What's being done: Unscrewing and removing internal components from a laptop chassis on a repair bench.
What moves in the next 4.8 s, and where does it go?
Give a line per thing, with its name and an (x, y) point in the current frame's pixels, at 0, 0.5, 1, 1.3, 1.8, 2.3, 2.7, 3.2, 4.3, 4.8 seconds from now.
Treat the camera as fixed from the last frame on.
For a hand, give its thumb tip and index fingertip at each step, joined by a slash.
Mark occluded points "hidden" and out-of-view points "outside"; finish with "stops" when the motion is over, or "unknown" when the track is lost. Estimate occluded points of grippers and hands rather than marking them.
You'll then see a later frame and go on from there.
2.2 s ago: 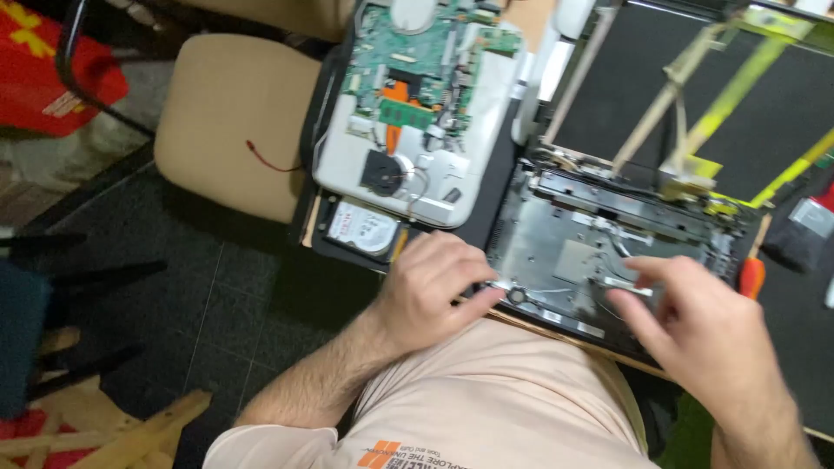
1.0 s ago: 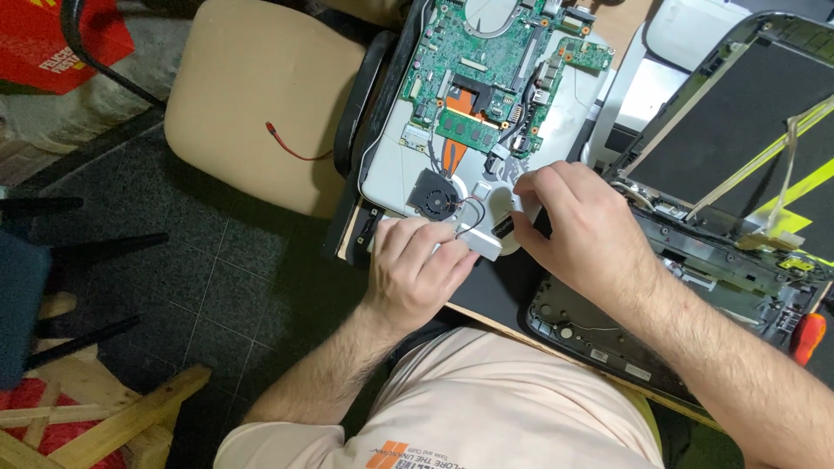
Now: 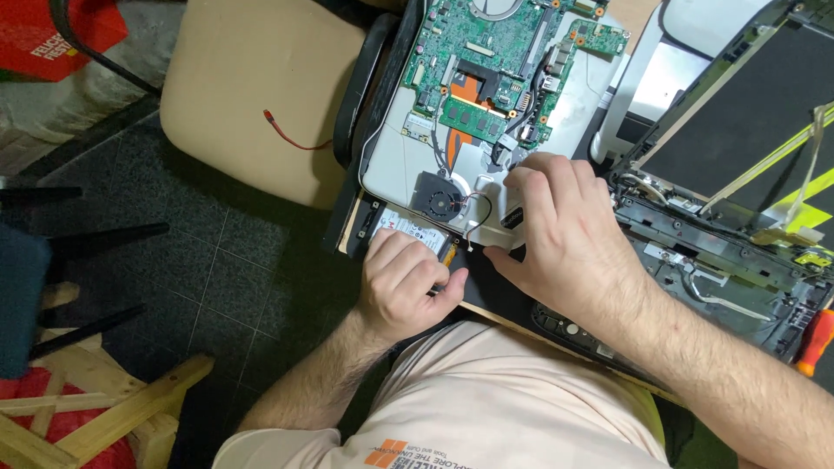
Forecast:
black cooling fan on metal heatsink plate: (467, 201) (462, 204) (463, 209) (485, 228) (651, 281) (721, 337) (649, 329) (608, 282) (602, 277) (597, 275)
left hand: (464, 266)/(436, 282) (458, 262)/(431, 280) (459, 262)/(434, 279) (462, 284)/(433, 299) (516, 313)/(481, 319) (554, 303)/(534, 307) (547, 290)/(551, 291) (540, 293)/(542, 290) stops
right hand: (494, 249)/(515, 182) (486, 252)/(508, 186) (500, 247)/(503, 188) (516, 263)/(535, 224) (627, 311)/(703, 286) (701, 393)/(797, 367) (639, 379)/(715, 350) (613, 327)/(666, 291) (604, 325)/(660, 289) (602, 324)/(658, 287)

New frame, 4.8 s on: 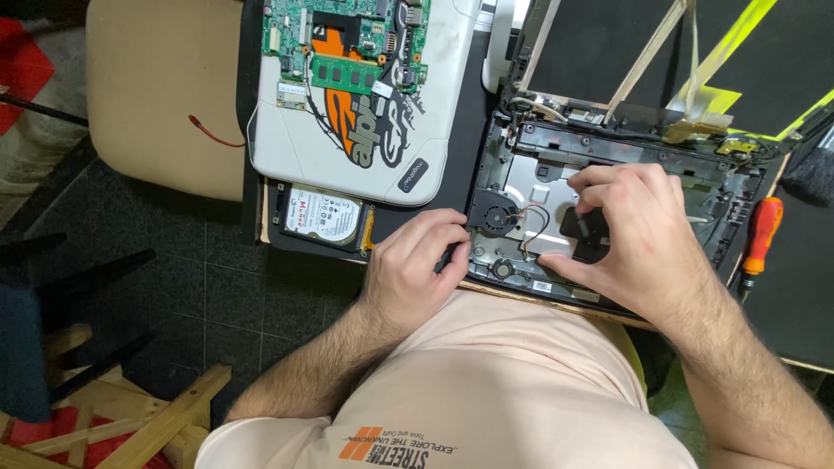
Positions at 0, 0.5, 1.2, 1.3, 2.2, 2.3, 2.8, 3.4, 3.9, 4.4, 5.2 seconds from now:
black cooling fan on metal heatsink plate: (525, 211) (525, 211) (524, 211) (524, 211) (528, 212) (526, 212) (545, 209) (552, 195) stops
orange-red screwdriver: (761, 240) (761, 240) (761, 240) (761, 240) (761, 240) (761, 240) (761, 240) (761, 240) outside outside outside
left hand: (459, 238)/(462, 238) (459, 238)/(462, 238) (459, 238)/(462, 237) (459, 238)/(462, 237) (463, 239)/(464, 235) (463, 240)/(464, 233) (546, 248)/(545, 229) (569, 233)/(579, 206) stops
right hand: (543, 261)/(586, 211) (544, 260)/(586, 211) (541, 262)/(584, 212) (539, 262)/(583, 211) (556, 258)/(589, 212) (570, 255)/(587, 229) (569, 254)/(578, 245) (745, 251)/(777, 241) outside (794, 166)/outside outside

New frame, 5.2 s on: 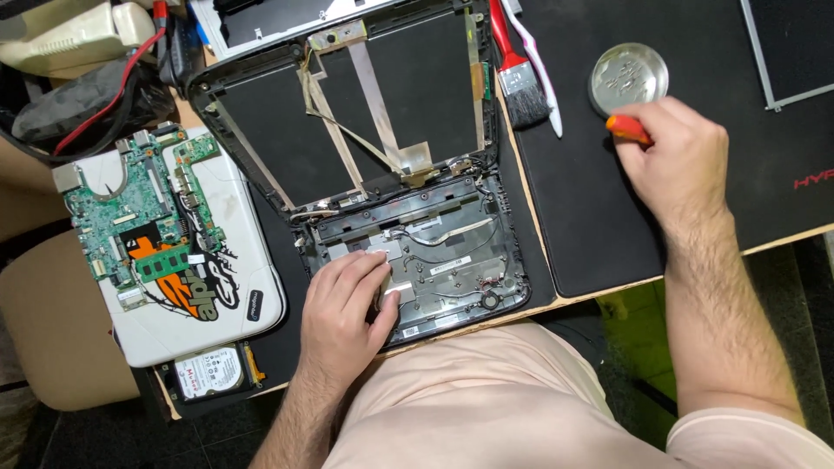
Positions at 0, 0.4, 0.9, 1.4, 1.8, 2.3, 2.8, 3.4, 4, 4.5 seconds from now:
black cooling fan on metal heatsink plate: (382, 261) (383, 262) (383, 261) (385, 261) (385, 262) (386, 263) (385, 262) (385, 261) (355, 270) (355, 270)
orange-red screwdriver: (631, 130) (588, 227) (653, 208) (677, 175) (656, 173) (653, 172) (674, 171) (663, 167) (658, 177) (655, 180)
round metal dish of screws: (628, 81) (582, 177) (574, 190) stops
left hand: (393, 287)/(387, 267) (394, 287)/(387, 267) (392, 288)/(387, 267) (392, 288)/(388, 267) (395, 287)/(390, 266) (395, 284)/(390, 266) (395, 285)/(389, 266) (395, 285)/(391, 266) (497, 264)/(492, 249) (562, 190)/(567, 184)
right hand: (628, 127)/(619, 114) (572, 225)/(570, 211) (625, 205)/(609, 208) (654, 166)/(651, 169) (624, 164)/(642, 165) (622, 162)/(638, 165) (647, 159)/(663, 163) (638, 159)/(654, 158) (635, 174)/(670, 154) (622, 179)/(656, 156)

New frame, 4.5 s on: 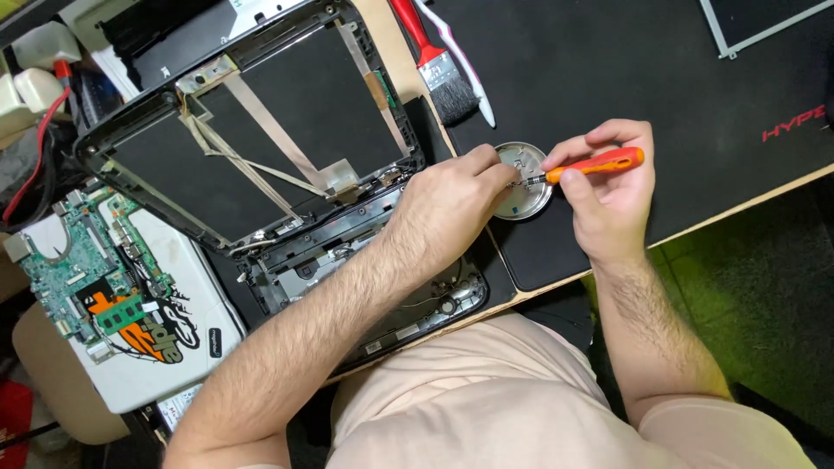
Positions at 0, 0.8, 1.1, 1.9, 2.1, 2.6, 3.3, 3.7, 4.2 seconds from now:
orange-red screwdriver: (589, 167) (555, 186) (429, 222) (389, 265) (381, 274) (356, 319) (316, 263) (323, 255) (321, 257)
tiny screw: (516, 184) (481, 217) (387, 280) (341, 324) (337, 328) (321, 338) (303, 300) (313, 289) (314, 289)
left hand: (501, 187)/(505, 181) (418, 263)/(410, 241) (331, 338)/(329, 341) (330, 335)/(328, 326) (327, 336)/(330, 331) (323, 332)/(326, 331) (334, 329)/(332, 307) (344, 314)/(338, 293) (346, 314)/(339, 293)
right hand: (560, 168)/(594, 137) (530, 186)/(572, 149) (413, 237)/(435, 171) (374, 287)/(397, 205) (368, 296)/(387, 216) (351, 334)/(375, 296) (325, 272)/(300, 238) (333, 264)/(309, 231) (331, 265)/(303, 236)

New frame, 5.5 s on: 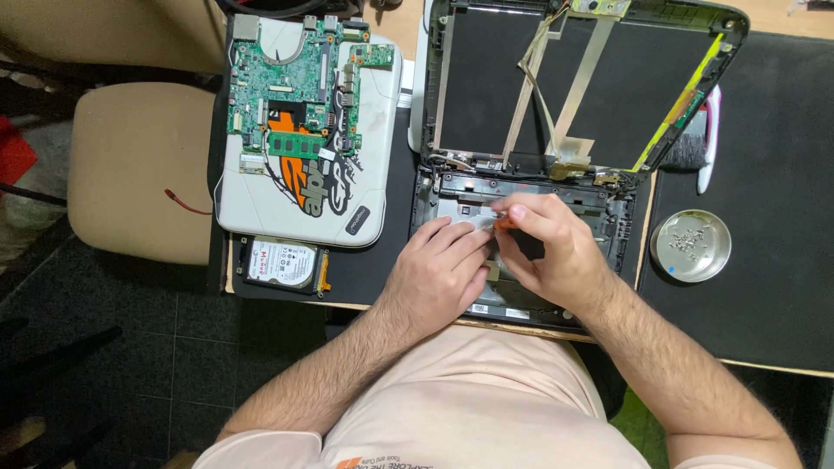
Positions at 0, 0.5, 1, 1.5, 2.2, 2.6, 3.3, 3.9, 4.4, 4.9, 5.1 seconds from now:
right hand: (494, 230)/(503, 210) (498, 226)/(502, 208) (498, 230)/(504, 217) (500, 228)/(503, 215) (502, 228)/(515, 210) (504, 230)/(519, 217) (501, 228)/(520, 214) (499, 226)/(502, 216) (492, 229)/(496, 216) (494, 231)/(504, 226) (496, 227)/(507, 223)

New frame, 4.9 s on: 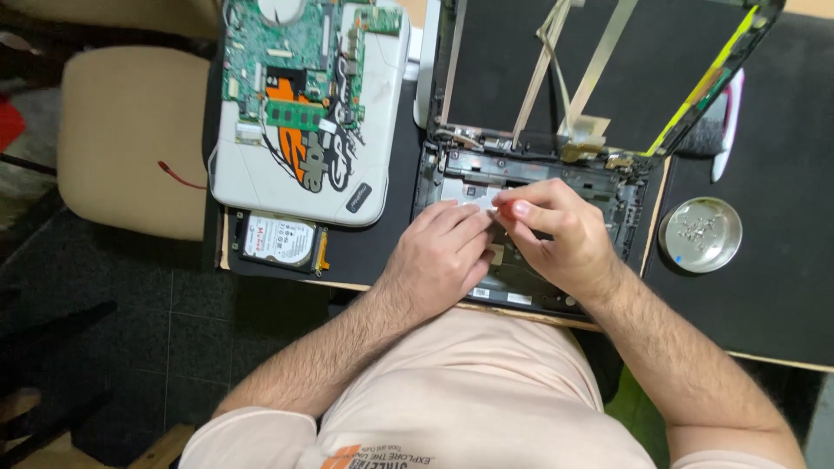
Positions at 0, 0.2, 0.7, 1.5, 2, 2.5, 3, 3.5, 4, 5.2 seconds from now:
black cooling fan on metal heatsink plate: (460, 205) (462, 205) (464, 205) (466, 206) (466, 232) stops
orange-red screwdriver: (508, 208) (511, 206) (517, 203) (543, 198) (576, 187) (626, 225) (822, 253) (802, 245) (808, 245) (822, 238)
left hand: (493, 249)/(487, 235) (493, 247)/(488, 237) (495, 249)/(490, 236) (498, 250)/(502, 229) (458, 245)/(462, 238) (432, 242)/(428, 239) (414, 234)/(429, 237) (419, 232)/(432, 234) (425, 235)/(433, 234) (432, 235)/(436, 234)
right hand: (501, 211)/(512, 205) (503, 207)/(515, 202) (509, 210)/(519, 194) (520, 208)/(561, 182) (546, 197)/(609, 162) (608, 235)/(673, 200) (786, 249)/outside (765, 243)/outside (770, 243)/outside (780, 236)/outside

